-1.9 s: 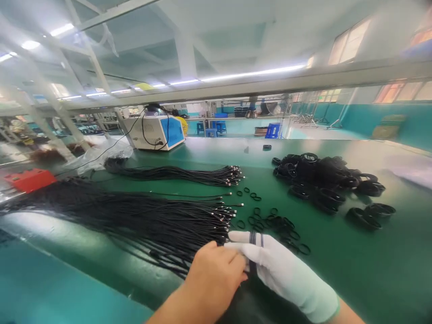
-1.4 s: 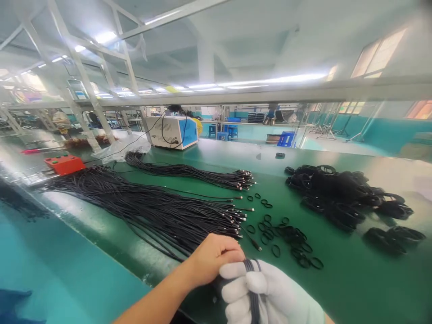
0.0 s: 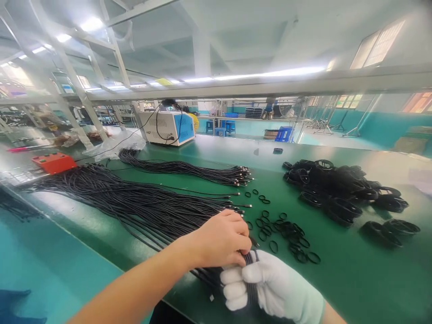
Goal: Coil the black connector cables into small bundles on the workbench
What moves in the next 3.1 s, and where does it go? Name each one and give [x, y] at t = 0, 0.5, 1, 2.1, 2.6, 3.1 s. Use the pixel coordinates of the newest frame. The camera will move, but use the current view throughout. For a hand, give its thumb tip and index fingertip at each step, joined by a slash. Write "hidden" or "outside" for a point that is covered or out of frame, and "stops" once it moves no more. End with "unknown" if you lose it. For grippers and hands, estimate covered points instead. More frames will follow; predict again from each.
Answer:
black connector cable: [251, 281] [264, 261] [258, 288] [260, 265] [252, 243] [246, 283]
left hand: [247, 263]/[241, 256] [187, 254]/[188, 259] unknown
right hand: [246, 281]/[233, 269] [265, 260]/[238, 248] outside [258, 235]/[219, 291] [295, 221]/[271, 220] [246, 253]/[222, 263]

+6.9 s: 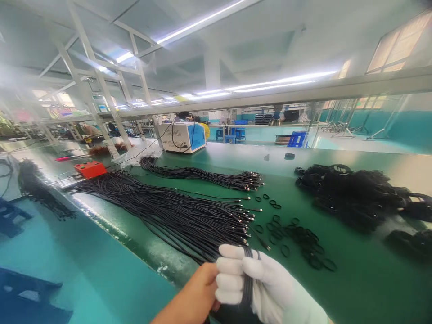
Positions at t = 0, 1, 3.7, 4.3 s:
black connector cable: [247, 281] [243, 286] [248, 275] [259, 265]
left hand: [231, 277]/[237, 295] [238, 271]/[232, 264] [239, 256]/[257, 262] [246, 245]/[252, 241]
right hand: [249, 265]/[241, 260] [240, 283]/[229, 279] [246, 271]/[235, 257] [252, 259]/[239, 260]

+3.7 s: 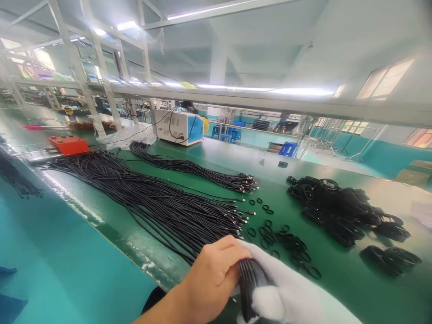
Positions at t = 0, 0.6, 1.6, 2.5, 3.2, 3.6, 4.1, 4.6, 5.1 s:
black connector cable: [250, 283] [259, 272] [259, 273] [291, 234] [283, 247] [266, 252] [282, 257] [290, 258] [285, 263]
black elastic band: hidden hidden hidden [269, 233] [264, 261] [262, 269] [262, 267] [274, 252] hidden
left hand: [240, 262]/[259, 270] [245, 250]/[251, 246] [245, 252]/[248, 252] [267, 228]/[266, 235] [254, 268]/[254, 262] [265, 280]/[272, 242] [253, 254]/[255, 268] [277, 246]/[269, 239] [277, 246]/[290, 234]
right hand: [252, 280]/[236, 262] [256, 266]/[239, 266] [255, 268]/[242, 271] [276, 227]/[277, 222] [273, 258]/[265, 241] [253, 268]/[249, 231] [269, 274]/[263, 250] [300, 278]/[272, 243] [293, 263]/[253, 245]

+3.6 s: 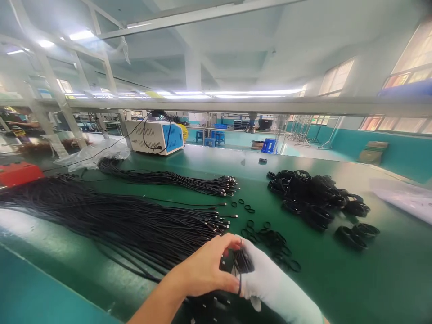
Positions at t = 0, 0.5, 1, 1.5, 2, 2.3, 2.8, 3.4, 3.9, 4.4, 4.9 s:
black connector cable: [243, 262] [253, 267] [259, 268] [254, 274] [237, 251] [235, 256] [232, 262] [237, 259] [243, 259] [242, 254] [236, 256]
black elastic band: [240, 283] [236, 282] [243, 264] hidden hidden hidden hidden hidden [227, 256] hidden hidden
left hand: [239, 297]/[247, 250] [230, 267]/[232, 283] [248, 256]/[241, 249] [246, 257]/[259, 240] [237, 246]/[234, 248] [236, 255]/[231, 259] [219, 250]/[235, 247] [227, 256]/[232, 256] [213, 257]/[216, 266] [219, 237]/[226, 236] [224, 241]/[236, 243]
right hand: [231, 283]/[228, 240] [239, 291]/[235, 262] [264, 292]/[242, 254] [261, 273]/[226, 259] [234, 269]/[228, 248] [233, 270]/[224, 251] [231, 280]/[220, 257] [238, 266]/[225, 252] [248, 268]/[231, 242] [246, 263]/[232, 239] [234, 268]/[225, 248]

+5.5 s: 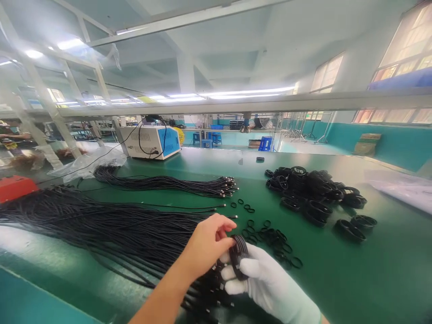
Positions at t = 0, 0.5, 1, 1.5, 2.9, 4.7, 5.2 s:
black connector cable: [238, 257] [232, 247] [294, 200] hidden hidden hidden hidden
black connector cable: hidden hidden hidden hidden [148, 222] [167, 217] [204, 251]
left hand: [228, 242]/[237, 232] [234, 239]/[229, 234] [224, 222]/[221, 221] [222, 228]/[223, 232] [145, 223]/[145, 216] [165, 208]/[163, 203] [188, 255]/[204, 251]
right hand: [241, 265]/[227, 251] [235, 252]/[231, 236] [282, 208]/[286, 197] [303, 184]/[306, 181] unknown

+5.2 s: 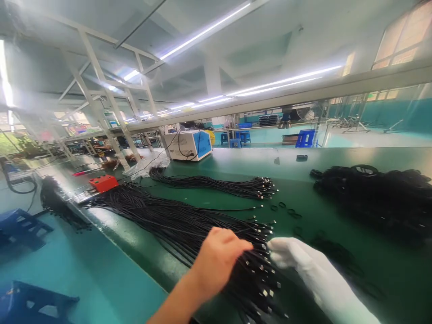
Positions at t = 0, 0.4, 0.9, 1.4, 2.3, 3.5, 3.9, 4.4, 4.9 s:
black connector cable: [252, 248] [248, 267] [266, 283] [303, 289] [304, 273] [306, 296] [309, 301] [303, 277] [307, 289]
left hand: [237, 248]/[252, 247] [241, 237]/[242, 236] [246, 236]/[252, 234] [288, 255]/[296, 265] [294, 300]/[289, 306] [290, 275]/[281, 271] [270, 251]/[274, 260] [284, 295]/[278, 306] [257, 254]/[263, 259]

